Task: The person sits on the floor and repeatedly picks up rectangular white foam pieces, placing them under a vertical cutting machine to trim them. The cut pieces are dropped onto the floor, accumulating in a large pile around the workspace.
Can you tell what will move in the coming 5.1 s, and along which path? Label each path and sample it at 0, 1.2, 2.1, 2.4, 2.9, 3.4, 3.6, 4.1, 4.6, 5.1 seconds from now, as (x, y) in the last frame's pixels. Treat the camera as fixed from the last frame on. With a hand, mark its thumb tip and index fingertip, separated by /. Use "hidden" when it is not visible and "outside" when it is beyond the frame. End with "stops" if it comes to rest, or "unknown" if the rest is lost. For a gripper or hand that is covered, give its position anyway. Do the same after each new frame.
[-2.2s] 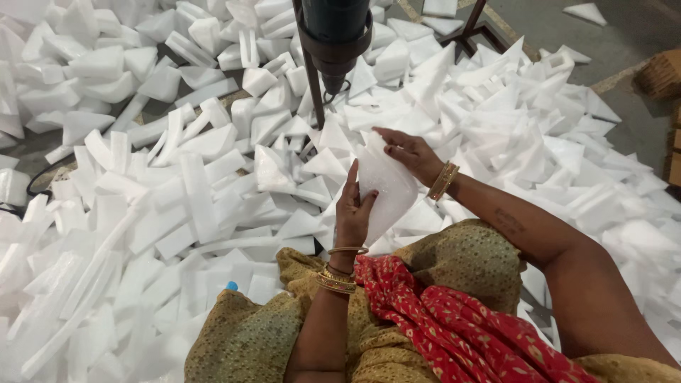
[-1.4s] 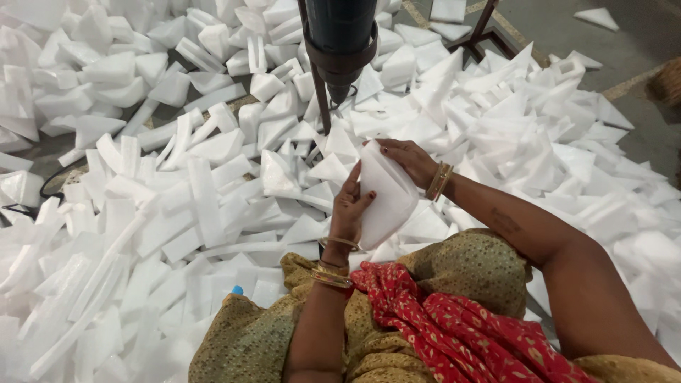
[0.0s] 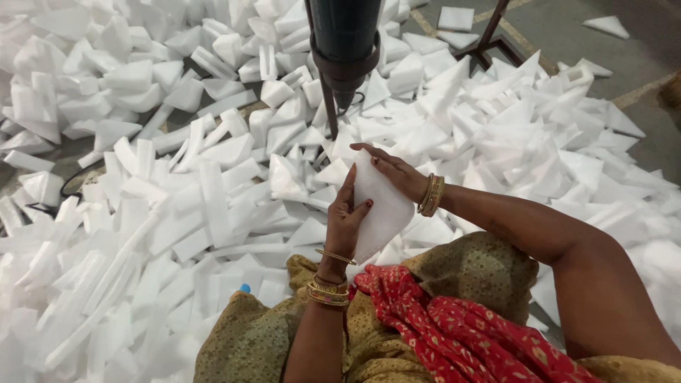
folded white foam corner piece: (381, 204) (382, 205) (378, 186) (351, 151) (364, 173) (397, 213) (399, 218) (404, 221) hidden hidden
left hand: (371, 203)/(357, 167) (373, 212)/(352, 175) (371, 196)/(356, 157) (342, 153)/(327, 114) (358, 179)/(343, 144) (391, 215)/(377, 174) (393, 222)/(383, 180) (377, 228)/(364, 191) (316, 243)/(302, 235) (304, 265)/(297, 254)
right hand: (374, 161)/(354, 147) (387, 164)/(379, 153) (377, 142)/(360, 137) (351, 103)/(340, 103) (360, 131)/(340, 124) (389, 163)/(365, 156) (401, 166)/(373, 159) (403, 203)/(392, 180) unknown

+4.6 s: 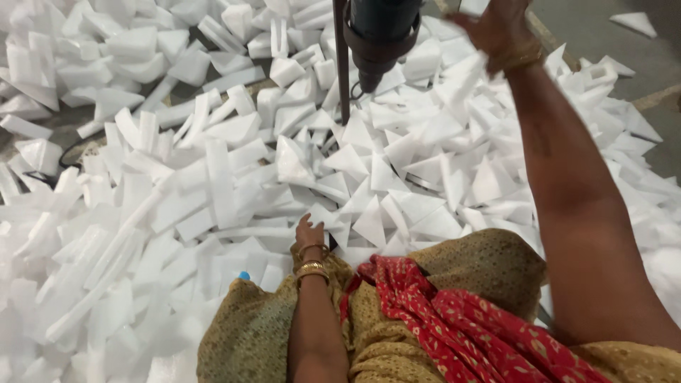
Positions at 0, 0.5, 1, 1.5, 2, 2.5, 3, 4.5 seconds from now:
long white foam strip: hidden hidden hidden (378, 199) (405, 224) (388, 231) (379, 236) (383, 227)
white foam triangle: hidden hidden hidden (445, 160) (380, 185) (397, 198) (404, 201) (396, 194)
left hand: (322, 224)/(309, 214) (308, 244)/(302, 233) (299, 237)/(293, 225) (358, 173)/(355, 173) (351, 178)/(345, 150) (355, 173)/(355, 147) (348, 169)/(355, 150) (347, 171)/(355, 151)

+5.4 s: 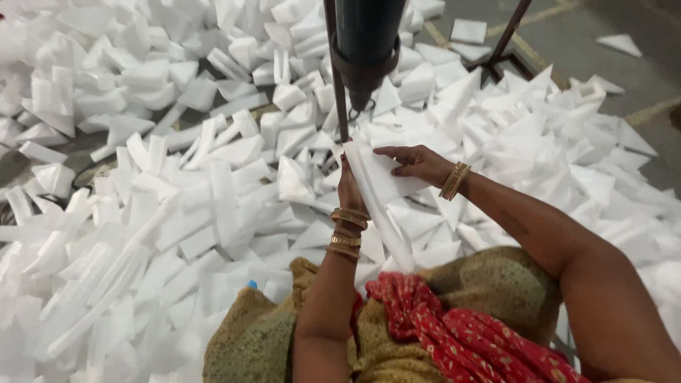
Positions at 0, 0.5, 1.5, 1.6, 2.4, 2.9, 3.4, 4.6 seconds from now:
long white foam strip: (377, 207) (378, 176) (367, 228) (346, 214) (344, 218) (353, 219) (374, 223) (397, 230)
white foam triangle: (389, 178) (390, 146) (376, 203) (365, 212) (370, 232) (379, 232) (397, 240) (420, 244)
left hand: (342, 158)/(356, 144) (349, 119)/(357, 112) (344, 188)/(340, 172) (344, 190)/(340, 176) (338, 198)/(331, 184) (347, 198)/(341, 184) (372, 201)/(363, 180) (396, 210)/(379, 181)
right hand: (393, 175)/(375, 152) (391, 136)/(378, 114) (396, 214)/(382, 189) (392, 222)/(381, 209) (438, 268)/(434, 239) (456, 246)/(459, 234) (438, 192)/(428, 178) (425, 203)/(413, 174)

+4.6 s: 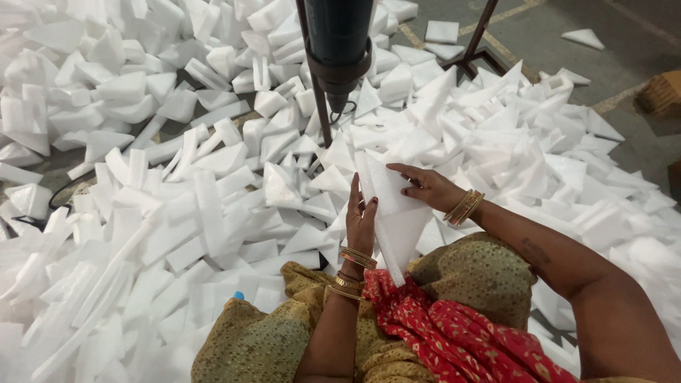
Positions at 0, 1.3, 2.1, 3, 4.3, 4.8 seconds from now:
long white foam strip: (378, 221) (377, 222) (370, 211) (369, 202) (385, 234) (396, 234)
white foam triangle: (401, 234) (400, 238) (398, 224) (400, 207) (408, 261) (414, 260)
white foam triangle: (394, 189) (400, 193) (384, 178) (376, 161) (406, 225) (415, 226)
left hand: (376, 202)/(356, 174) (372, 197)/(363, 173) (360, 182)/(355, 161) (345, 166)/(344, 143) (395, 226)/(379, 206) (401, 227)/(387, 208)
right hand: (404, 193)/(390, 165) (406, 188)/(393, 162) (395, 175)/(380, 151) (388, 154)/(368, 131) outside unknown

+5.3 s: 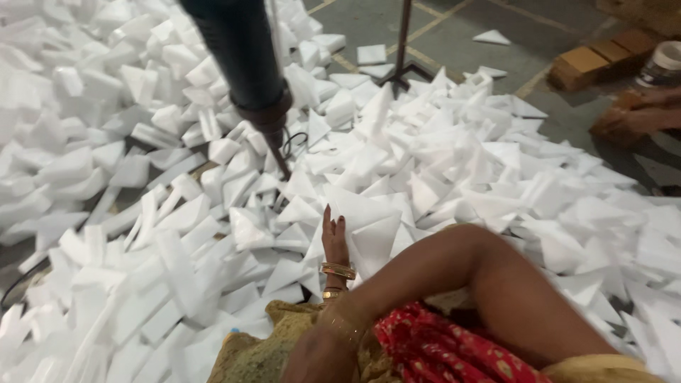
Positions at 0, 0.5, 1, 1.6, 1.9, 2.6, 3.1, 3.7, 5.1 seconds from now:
long white foam strip: (343, 234) (309, 228) (341, 238) (383, 229) (380, 206) (360, 190) (374, 221) (378, 220) (336, 186)
white foam triangle: (373, 240) (325, 247) (370, 241) (360, 223) (355, 213) (332, 217) (353, 218) (356, 218) (309, 190)
white foam triangle: (363, 211) (338, 202) (353, 198) (367, 183) (374, 175) (343, 170) (350, 183) hidden (313, 158)
left hand: (341, 219)/(328, 206) (335, 218)/(341, 204) (345, 226)/(343, 215) (390, 260)/(371, 230) (356, 229)/(341, 208) (330, 221)/(298, 194) (344, 217)/(320, 190) (347, 218)/(326, 190) (298, 182)/(282, 154)

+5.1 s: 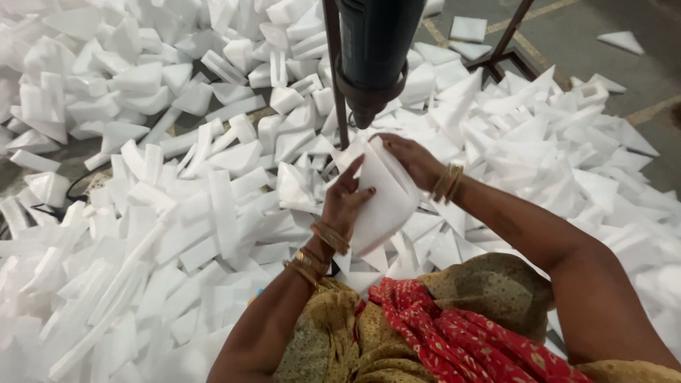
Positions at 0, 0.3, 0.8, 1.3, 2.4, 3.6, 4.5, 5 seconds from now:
long white foam strip: (410, 204) (426, 240) (424, 255) (423, 262) (397, 235) (409, 237) (384, 163) (421, 228)
white foam triangle: (379, 199) (399, 232) (398, 246) (401, 254) (366, 233) (382, 234) (358, 162) (394, 220)
white foam triangle: (394, 167) hidden hidden hidden (380, 198) (395, 209) (375, 138) hidden
left hand: (373, 191)/(362, 155) (391, 227)/(380, 184) (394, 242)/(380, 194) (399, 255)/(398, 206) (353, 215)/(340, 185) (376, 221)/(364, 186) (350, 151)/(341, 119) (385, 210)/(375, 172)
right hand: (387, 144)/(374, 138) (397, 176)/(376, 167) (393, 190)/(371, 182) (409, 169)/(375, 155) (389, 229)/(383, 187) (388, 188)/(376, 174) (368, 115)/(355, 117) (396, 174)/(378, 156)

